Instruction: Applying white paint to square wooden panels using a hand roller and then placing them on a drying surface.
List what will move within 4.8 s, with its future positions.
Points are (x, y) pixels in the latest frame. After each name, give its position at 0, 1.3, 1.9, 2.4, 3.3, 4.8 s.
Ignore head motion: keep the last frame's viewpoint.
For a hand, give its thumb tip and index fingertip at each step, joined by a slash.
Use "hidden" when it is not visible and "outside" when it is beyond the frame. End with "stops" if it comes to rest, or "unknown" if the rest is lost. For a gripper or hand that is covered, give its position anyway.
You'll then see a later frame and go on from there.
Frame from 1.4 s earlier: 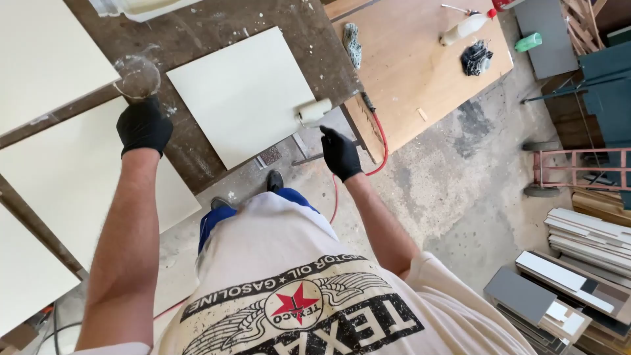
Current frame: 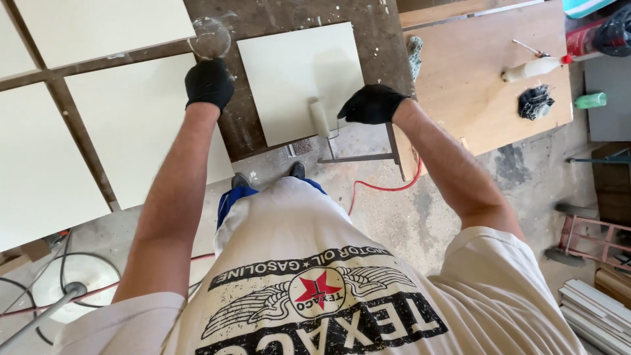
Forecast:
small white paint roller: (319, 118) (350, 115) (275, 110) (264, 90) (284, 133) (291, 51)
right hand: (344, 117)/(337, 117) (372, 123)/(364, 116) (290, 145)/(282, 128) (273, 122)/(271, 107) (292, 170)/(289, 152) (298, 74)/(296, 64)

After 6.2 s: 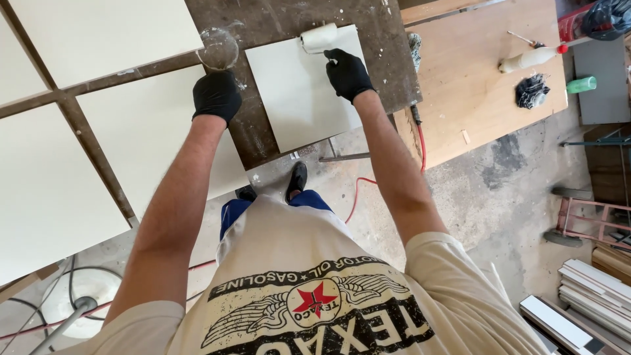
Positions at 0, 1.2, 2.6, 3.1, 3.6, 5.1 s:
small white paint roller: (319, 38) (341, 38) (389, 117) (319, 132) (354, 123) (304, 43)
left hand: (232, 87)/(230, 93) (229, 86)/(226, 90) (223, 87)/(227, 80) (229, 85)/(230, 84) (229, 84)/(230, 84) (232, 88)/(235, 92)
right hand: (329, 64)/(322, 55) (349, 62)/(343, 52) (418, 128)/(408, 120) (344, 131)/(334, 129) (379, 121)/(369, 120) (331, 38)/(322, 39)

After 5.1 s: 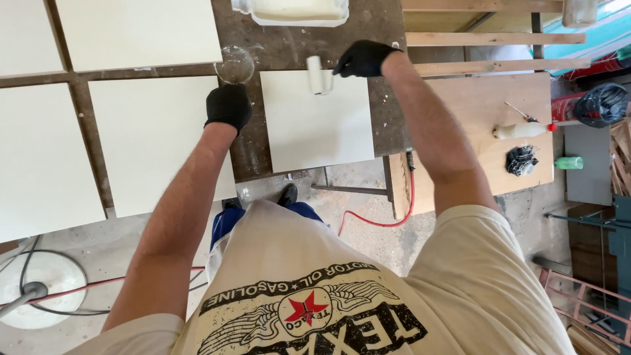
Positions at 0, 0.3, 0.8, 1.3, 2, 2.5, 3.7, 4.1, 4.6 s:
small white paint roller: (315, 75) (377, 66) (285, 79) (272, 67) (281, 150) (295, 164) (311, 168) (299, 102) (302, 117)
right hand: (341, 76)/(333, 74) (402, 89)/(395, 73) (291, 109)/(294, 101) (281, 90)/(281, 81) (287, 182)/(286, 166) (303, 200)/(304, 184) (320, 205)/(320, 186) (305, 129)/(305, 118) (308, 146)/(308, 132)

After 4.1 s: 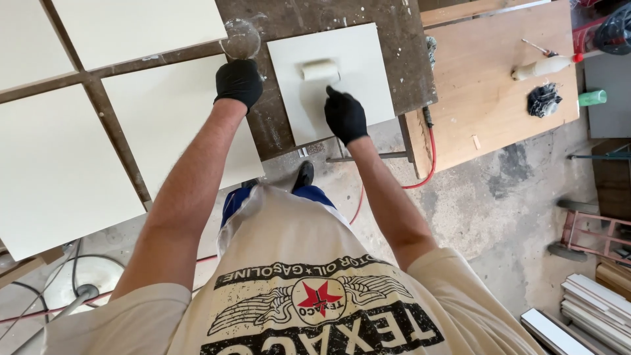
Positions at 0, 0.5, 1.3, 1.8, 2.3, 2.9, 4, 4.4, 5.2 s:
small white paint roller: (319, 71) (324, 87) (338, 72) (344, 94) (368, 124) (344, 40) (357, 28) (377, 120) (367, 25)
right hand: (329, 98)/(327, 87) (334, 116)/(332, 101) (347, 100)/(344, 89) (353, 122)/(351, 108) (381, 157)/(380, 140) (350, 69)/(351, 57) (366, 55)/(363, 47) (387, 153)/(384, 141) (375, 50)/(373, 42)

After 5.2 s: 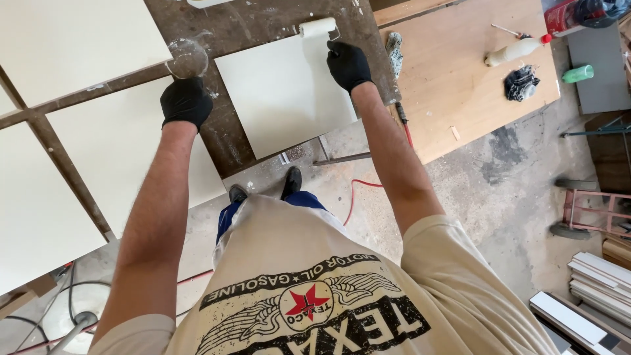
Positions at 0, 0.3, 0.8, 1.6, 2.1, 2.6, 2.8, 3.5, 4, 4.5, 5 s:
small white paint roller: (317, 29) (349, 113) (403, 53) (437, 25) (525, 94) (541, 112) (506, 85) outside outside outside outside
white square wooden panel: (287, 95) (287, 95) (287, 95) (311, 70) (356, 101) (368, 142) (347, 173) outside outside outside outside
left hand: (199, 96)/(202, 91) (203, 98)/(203, 95) (209, 104)/(214, 101) (227, 100)/(227, 84) (233, 107)/(238, 79) (239, 168)/(243, 142) (239, 239)/(234, 210) outside outside outside outside
right hand: (330, 53)/(327, 45) (362, 142)/(359, 130) (375, 89)/(382, 84) (411, 68)/(398, 62) (474, 135)/(461, 121) (487, 159)/(474, 147) (466, 144)/(450, 136) outside outside outside outside

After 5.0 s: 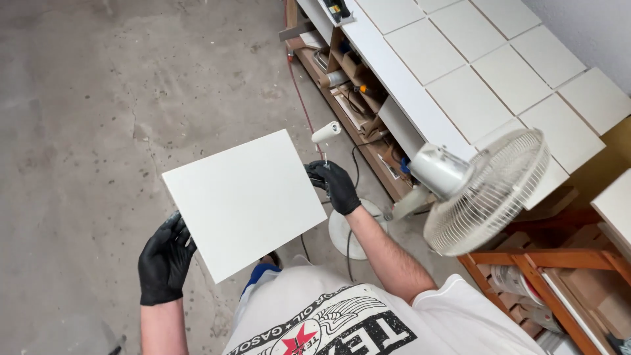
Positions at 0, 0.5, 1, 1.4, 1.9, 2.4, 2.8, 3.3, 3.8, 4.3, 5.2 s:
small white paint roller: (326, 132) (353, 103) (352, 78) outside outside outside outside outside outside outside outside
white square wooden panel: (246, 202) (262, 146) (258, 104) outside outside outside outside outside stops
left hand: (168, 234)/(178, 218) (183, 131)/(192, 120) (191, 73)/(197, 66) outside outside outside outside outside outside outside outside
right hand: (318, 170)/(312, 168) (332, 131)/(327, 129) (323, 97)/(321, 96) outside outside outside outside outside outside outside outside

